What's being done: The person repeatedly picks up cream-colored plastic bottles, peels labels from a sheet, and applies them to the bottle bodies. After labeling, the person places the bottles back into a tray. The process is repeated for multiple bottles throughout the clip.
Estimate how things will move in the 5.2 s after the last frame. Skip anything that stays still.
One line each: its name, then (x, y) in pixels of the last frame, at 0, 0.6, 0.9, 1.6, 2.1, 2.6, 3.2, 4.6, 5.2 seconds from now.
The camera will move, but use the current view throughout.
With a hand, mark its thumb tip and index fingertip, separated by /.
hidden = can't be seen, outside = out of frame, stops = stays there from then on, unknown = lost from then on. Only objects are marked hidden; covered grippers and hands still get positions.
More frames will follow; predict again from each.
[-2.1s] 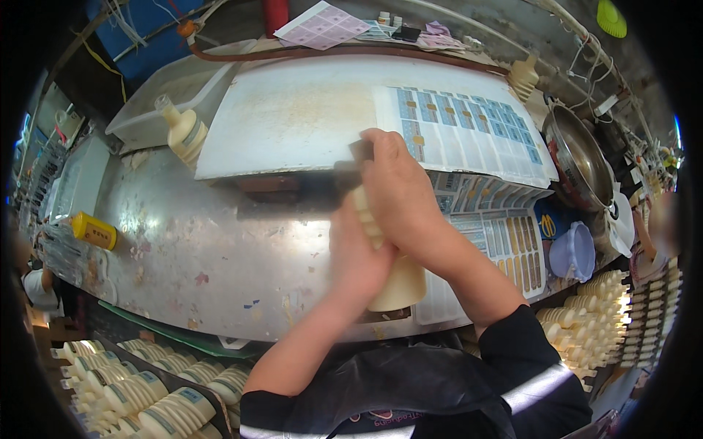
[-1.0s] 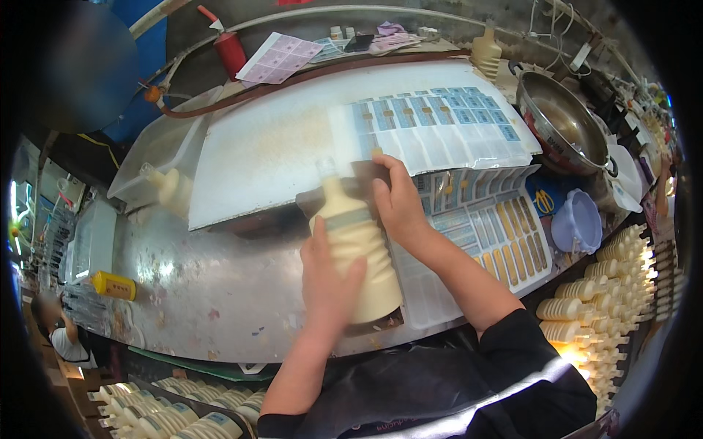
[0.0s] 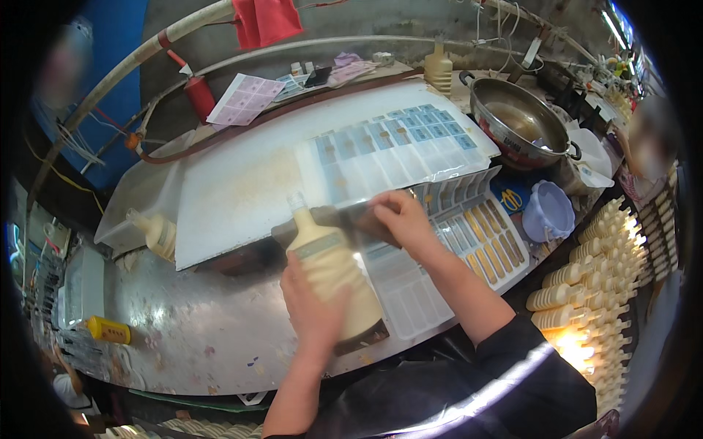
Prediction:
brown scraper card: (373, 223) hidden hidden hidden (391, 339) (388, 339) (388, 340) (394, 343) (381, 301)
blue rectangular label: (465, 142) (456, 143) (453, 156) (343, 322) (347, 317) stops
left hand: (342, 289)/(289, 254) (333, 311)/(290, 282) (327, 312)/(289, 286) (328, 311)/(299, 290) (334, 319)/(298, 294) (336, 319)/(297, 293) unknown
right hand: (372, 211)/(367, 206) (467, 158)/(462, 152) (461, 173)/(456, 163) (365, 327)/(353, 319) (360, 314)/(367, 278) (355, 313)/(366, 273) (355, 311)/(367, 273) (362, 314)/(361, 273) (372, 287)/(365, 276)

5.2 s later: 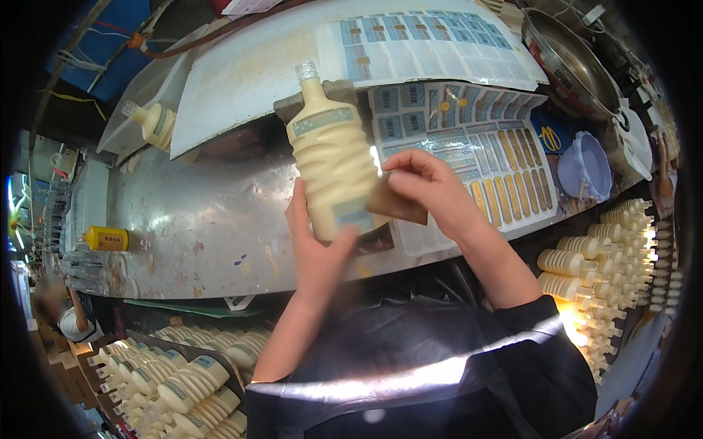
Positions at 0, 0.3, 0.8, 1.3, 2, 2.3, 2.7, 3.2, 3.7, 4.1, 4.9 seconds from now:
cream ribbed bottle: (334, 162) (335, 160) (334, 158) (337, 155) (342, 156) (340, 158) (339, 167) (335, 167) (211, 204) (149, 175) (140, 145)
brown scraper card: (395, 202) (377, 197) (370, 205) (371, 187) (374, 198) (391, 210) (369, 184) (373, 221) (429, 190) (541, 229) hidden
blue rectangular label: (353, 215) (353, 214) (351, 217) (354, 212) (357, 211) (356, 215) (353, 217) (360, 225) (248, 227) hidden hidden
left hand: (349, 227)/(298, 182) (341, 224)/(296, 187) (323, 204)/(300, 184) (323, 209)/(305, 188) (310, 206)/(310, 196) (325, 204)/(303, 190) (293, 113)/(289, 94) (291, 77)/(282, 83) (123, 188)/(123, 199) (110, 157)/(106, 169) (106, 135)/(95, 132)
right hand: (388, 182)/(381, 169) (374, 208)/(365, 192) (380, 212)/(380, 187) (376, 214)/(370, 195) (370, 206)/(377, 190) (395, 200)/(402, 182) (384, 188)/(380, 170) (375, 256)/(363, 255) (444, 178)/(432, 164) (540, 193)/(529, 205) (564, 311)/(578, 304)

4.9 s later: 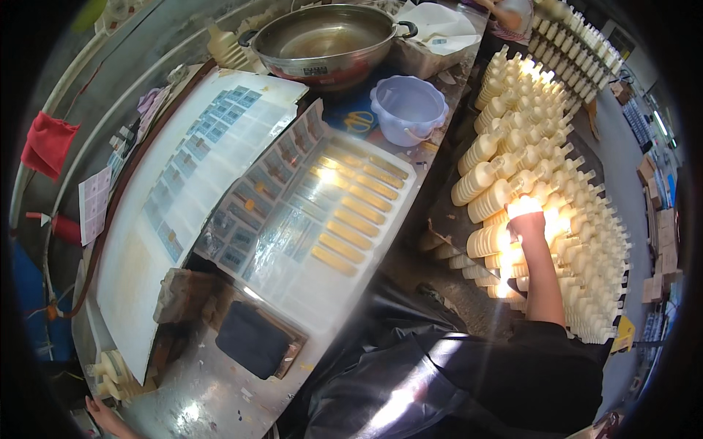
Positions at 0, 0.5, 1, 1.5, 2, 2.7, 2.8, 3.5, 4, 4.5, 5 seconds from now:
cream ribbed bottle: (475, 182) (465, 179) (460, 207) (250, 318) (226, 320) (215, 333) stops
brown scraper card: hidden hidden (519, 212) (304, 299) (300, 312) (316, 323) (318, 325) (340, 340) (250, 314) (244, 319) (242, 323)
gold strip label: (334, 260) (334, 260) (334, 260) (334, 260) (334, 260) (334, 261) (341, 266) (268, 349) (191, 318) stops
left hand: (93, 394)/(84, 396) (95, 382)/(91, 372) (223, 334)/(207, 303) (253, 348)/(221, 311) (237, 335)/(194, 330) (321, 321)/(315, 311) (326, 319)/(321, 308) (270, 336)/(260, 337) (184, 337)/(188, 339) (186, 334)/(185, 336) (191, 335)/(190, 339)
right hand: (508, 212)/(515, 193) (481, 157)/(491, 156) (487, 182)/(490, 166) (232, 298)/(226, 276) (254, 300)/(248, 288) (370, 290)/(348, 272) (374, 290)/(351, 276) (287, 321)/(263, 310) (201, 302)/(208, 300) stops

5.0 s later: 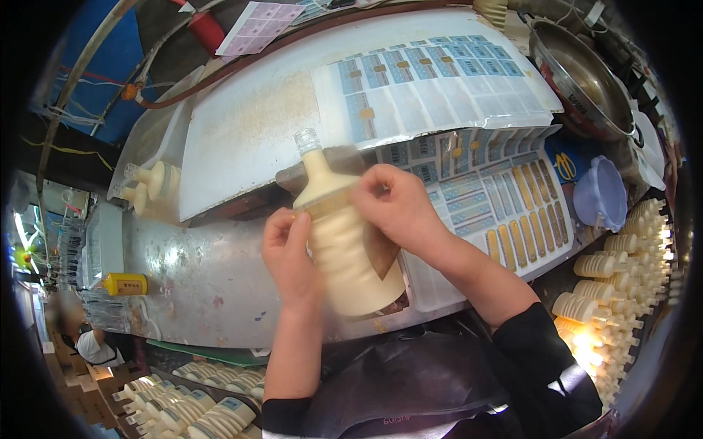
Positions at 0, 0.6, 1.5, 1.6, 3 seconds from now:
brown scraper card: (380, 251) (380, 251) (382, 247) (382, 247) (389, 237)
right hand: (355, 194)/(362, 199) (353, 193)/(361, 197) (352, 193)/(360, 196) (352, 193)/(361, 196) (350, 187)/(352, 178)

